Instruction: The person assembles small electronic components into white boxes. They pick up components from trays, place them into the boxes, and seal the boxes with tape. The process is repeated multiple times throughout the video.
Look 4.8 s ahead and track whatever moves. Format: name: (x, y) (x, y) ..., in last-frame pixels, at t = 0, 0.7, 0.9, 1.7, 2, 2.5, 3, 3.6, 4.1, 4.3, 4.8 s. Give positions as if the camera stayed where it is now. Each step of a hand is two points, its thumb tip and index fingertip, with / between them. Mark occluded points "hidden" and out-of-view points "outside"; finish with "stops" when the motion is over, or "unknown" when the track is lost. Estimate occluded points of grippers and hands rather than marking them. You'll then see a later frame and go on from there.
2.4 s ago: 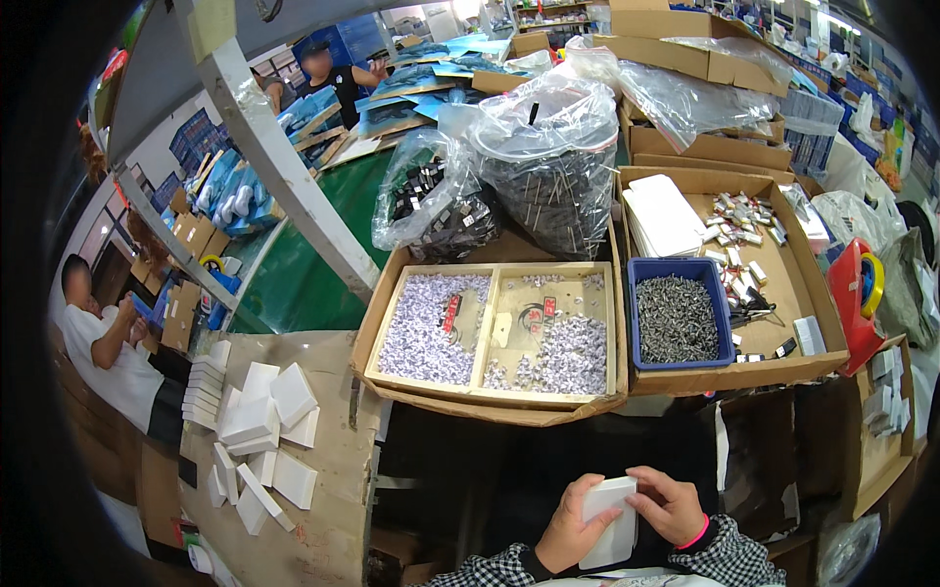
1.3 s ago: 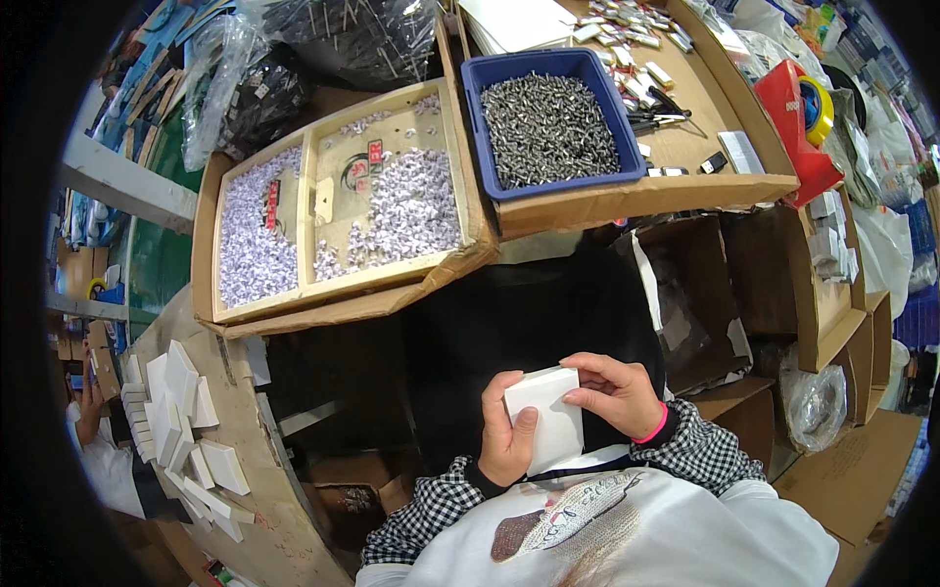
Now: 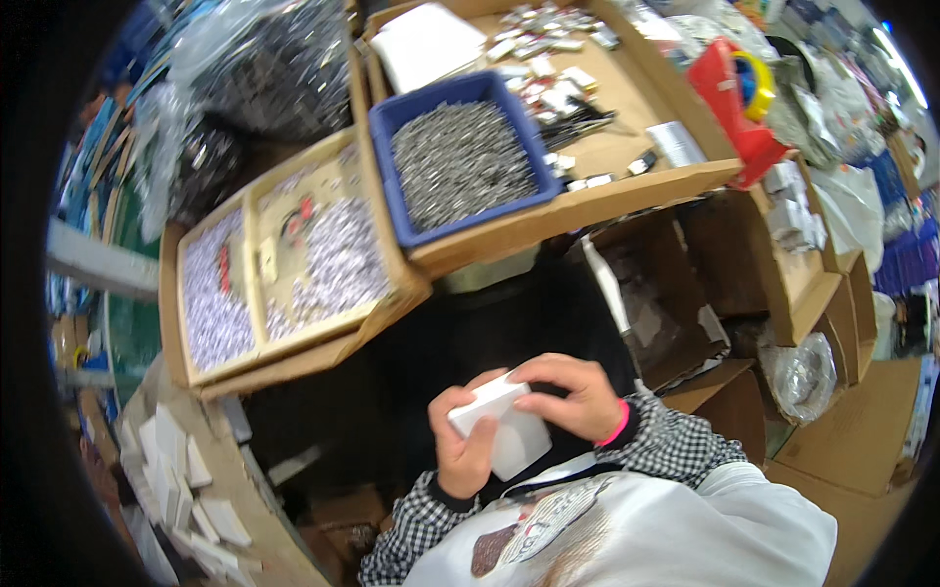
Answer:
small white cardboard box: (502, 426) (491, 426) (489, 427) (490, 429) (491, 429) (495, 419) (482, 423) (491, 425) (499, 416) (549, 426) (536, 408)
piece of clear tape: hidden hidden hidden (770, 139) (751, 158) (578, 319) (491, 402) (491, 409) hidden hidden hidden
left hand: (493, 419)/(467, 395) (466, 406)/(448, 385) (464, 407)/(446, 388) (465, 410)/(446, 389) (467, 412)/(448, 388) (494, 415)/(468, 396) (498, 422)/(461, 401) (496, 434)/(473, 403) (485, 427)/(457, 384) (534, 464)/(546, 397) (528, 425)/(532, 380)
right hand: (519, 404)/(510, 378) (778, 133)/(766, 135) (776, 130)/(761, 128) (784, 144)/(770, 148) (766, 159)/(755, 157) (596, 323)/(586, 316) (499, 402)/(495, 371) (495, 412)/(493, 378) (501, 416)/(492, 389) (517, 401)/(511, 386) (654, 158)/(639, 144)

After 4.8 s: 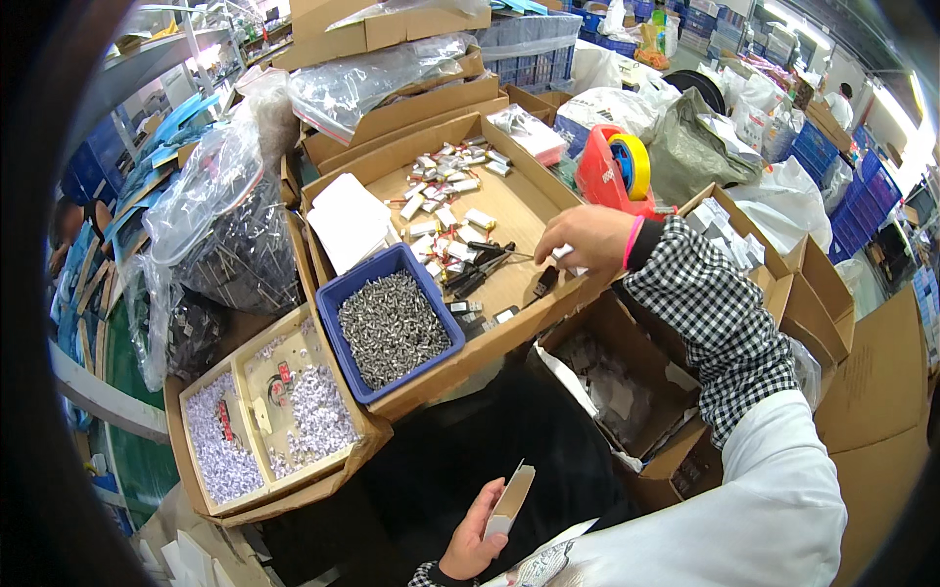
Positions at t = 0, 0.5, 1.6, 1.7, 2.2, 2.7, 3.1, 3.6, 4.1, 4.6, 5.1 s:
small white cardboard box: (510, 503) (492, 508) (472, 505) (470, 504) (463, 502) (457, 507) (463, 502) (485, 524) (473, 524) (463, 523) (462, 514)
small silvery plastic bag: (570, 260) (570, 260) (591, 248) (580, 229) (486, 216) (491, 223) (459, 335) (455, 515) hidden hidden hidden
small black screwdriver: hidden hidden hidden hidden hidden hidden hidden hidden (449, 293) (493, 247) (469, 286)
left hand: (505, 519)/(502, 482) (475, 535)/(501, 474) (457, 529)/(485, 474) (455, 529)/(484, 473) (442, 526)/(475, 470) (438, 531)/(470, 474) (432, 517)/(487, 477) (455, 534)/(512, 493) (442, 547)/(498, 490) (434, 542)/(483, 488) (439, 532)/(484, 485)
right hand: (559, 269)/(544, 259) (535, 239)/(524, 225) (595, 239)/(578, 227) (593, 224)/(579, 213) (492, 211)/(486, 200) (494, 208)/(491, 195) (489, 331)/(457, 297) (486, 505)/(442, 504) (490, 414)/(477, 404) (515, 241)/(515, 236) (494, 292)/(491, 281)

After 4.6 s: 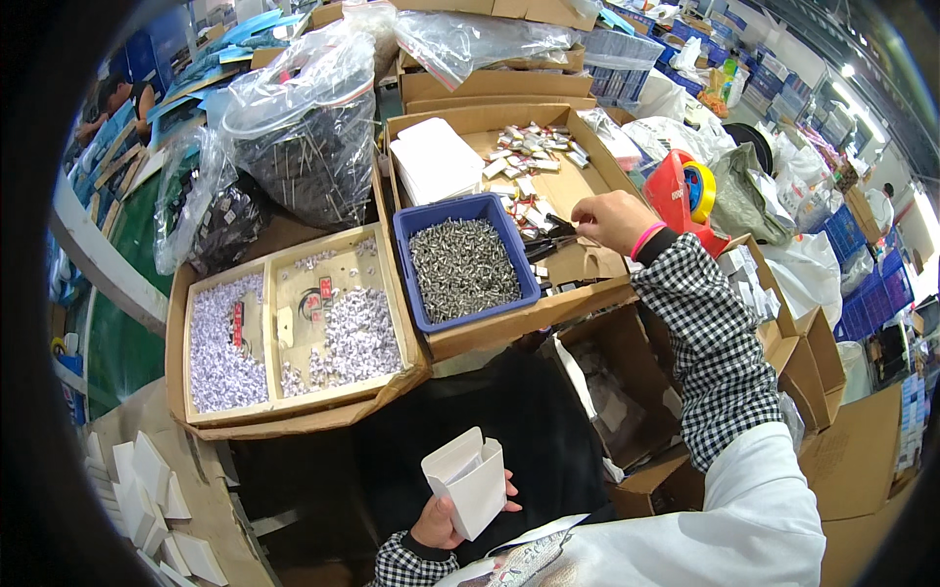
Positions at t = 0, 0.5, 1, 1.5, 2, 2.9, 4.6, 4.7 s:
small white cardboard box: (468, 484) (465, 477) (468, 469) (454, 476) (465, 501) hidden (378, 487) (378, 487)
small black screwdriver: (562, 226) (540, 253) (524, 309) (494, 408) hidden hidden hidden hidden
left hand: (440, 498)/(491, 455) (443, 490)/(489, 453) (444, 484)/(487, 448) (406, 493)/(472, 448) (429, 509)/(492, 468) unknown
right hand: (581, 228)/(580, 223) (556, 267)/(553, 257) (569, 258)/(565, 251) (545, 384)/(528, 366) (486, 482)/(485, 472) (350, 281)/(349, 278) (279, 340)/(275, 338) (279, 340)/(276, 337)

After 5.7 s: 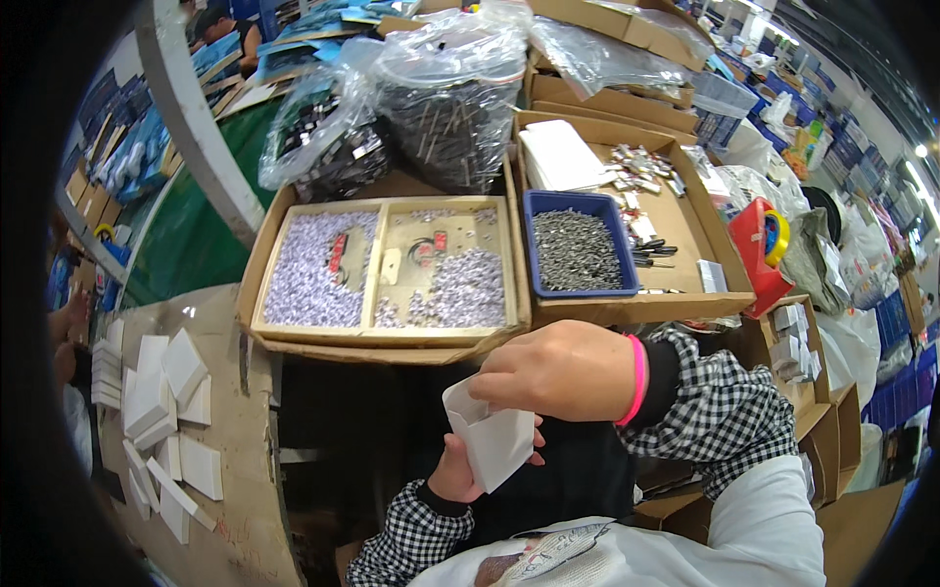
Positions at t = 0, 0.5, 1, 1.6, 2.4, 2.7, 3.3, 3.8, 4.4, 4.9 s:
small white cardboard box: (492, 436) (500, 431) (502, 431) (511, 438) (526, 476) (526, 468) (532, 478) (539, 481) (542, 472) (535, 483)
left hand: (441, 435)/(520, 398) (453, 437)/(524, 401) (453, 435)/(525, 402) (462, 435)/(537, 403) (516, 476)/(493, 438) (516, 481)/(499, 445) (512, 471)/(507, 442) (526, 479)/(529, 461) (567, 493)/(517, 430) (547, 495)/(524, 445)
right hand: (515, 404)/(487, 390) (578, 263)/(581, 257) (581, 253)/(584, 245) (521, 408)/(514, 393) (554, 462)/(547, 442) (557, 463)/(549, 442) (556, 463)/(548, 447) (554, 474)/(543, 455) (551, 456)/(546, 443) (543, 471)/(534, 453)

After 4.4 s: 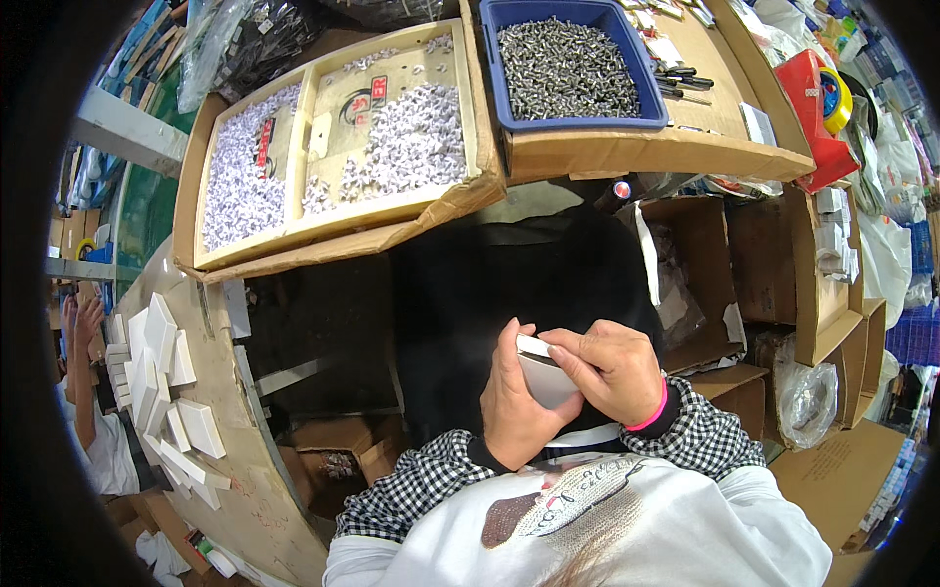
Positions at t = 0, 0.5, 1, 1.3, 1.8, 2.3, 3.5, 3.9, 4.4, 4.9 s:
small white cardboard box: (545, 374) (537, 389) (518, 393) (522, 395) (519, 393) (520, 399) (504, 385) (496, 372) (519, 377) (521, 376)
piece of clear tape: hidden hidden hidden hidden hidden hidden (839, 162) (822, 168) (652, 278) (527, 364)
left hand: (579, 395)/(512, 319) (554, 398)/(522, 338) (505, 399)/(495, 363) (509, 404)/(497, 370) (505, 400)/(495, 367) (505, 387)/(506, 374) (488, 366)/(487, 348) (482, 361)/(471, 332) (515, 372)/(507, 345) (526, 386)/(514, 342)
right hand: (555, 355)/(548, 337) (545, 375)/(533, 351) (540, 379)/(531, 354) (544, 378)/(533, 359) (545, 374)/(532, 356) (540, 379)/(527, 364) (847, 170)/(833, 171) (839, 174)/(824, 166) (663, 284)/(649, 290) (536, 362)/(528, 378)

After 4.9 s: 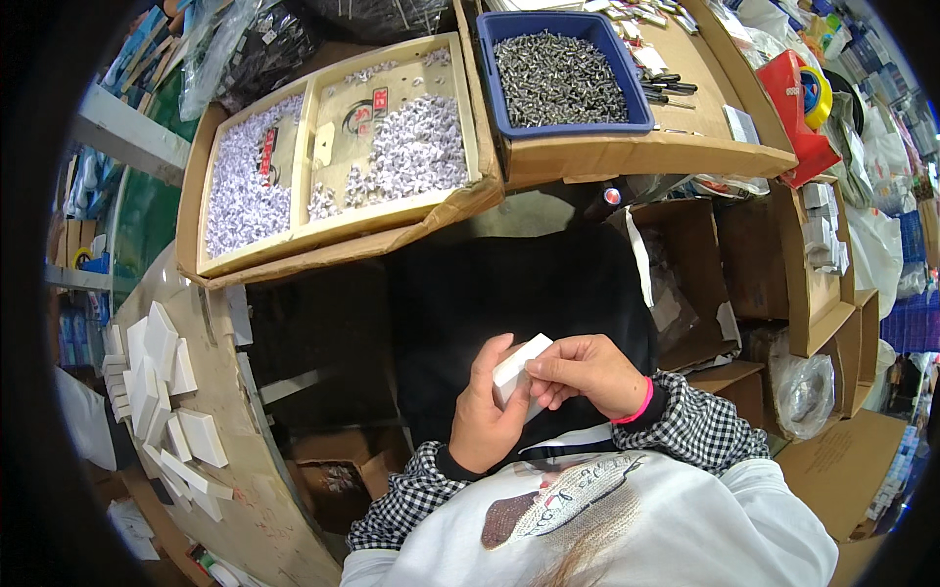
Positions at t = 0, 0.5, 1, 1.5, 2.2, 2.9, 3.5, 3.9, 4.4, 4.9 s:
small white cardboard box: (521, 376) (524, 380) (520, 384) (345, 349) (141, 453) hidden hidden hidden hidden hidden
flat white box blank: outside outside outside outside outside outside outside (523, 98) (520, 353) (511, 345)
left hand: (527, 385)/(514, 342) (522, 391)/(522, 364) (519, 374)/(504, 365) (337, 363)/(287, 340) (142, 452)/(117, 459) (465, 334)/(476, 325) (479, 336)/(490, 327) (404, 312)/(442, 213) (529, 434)/(545, 296) (522, 412)/(520, 292)
right hand: (537, 360)/(529, 377) (529, 372)/(530, 388) (533, 407)/(558, 401) (542, 353)/(553, 353) (547, 353)/(553, 345) (654, 61)/(647, 62) outside (625, 140)/(617, 155) (551, 357)/(536, 314) (572, 343)/(573, 275)

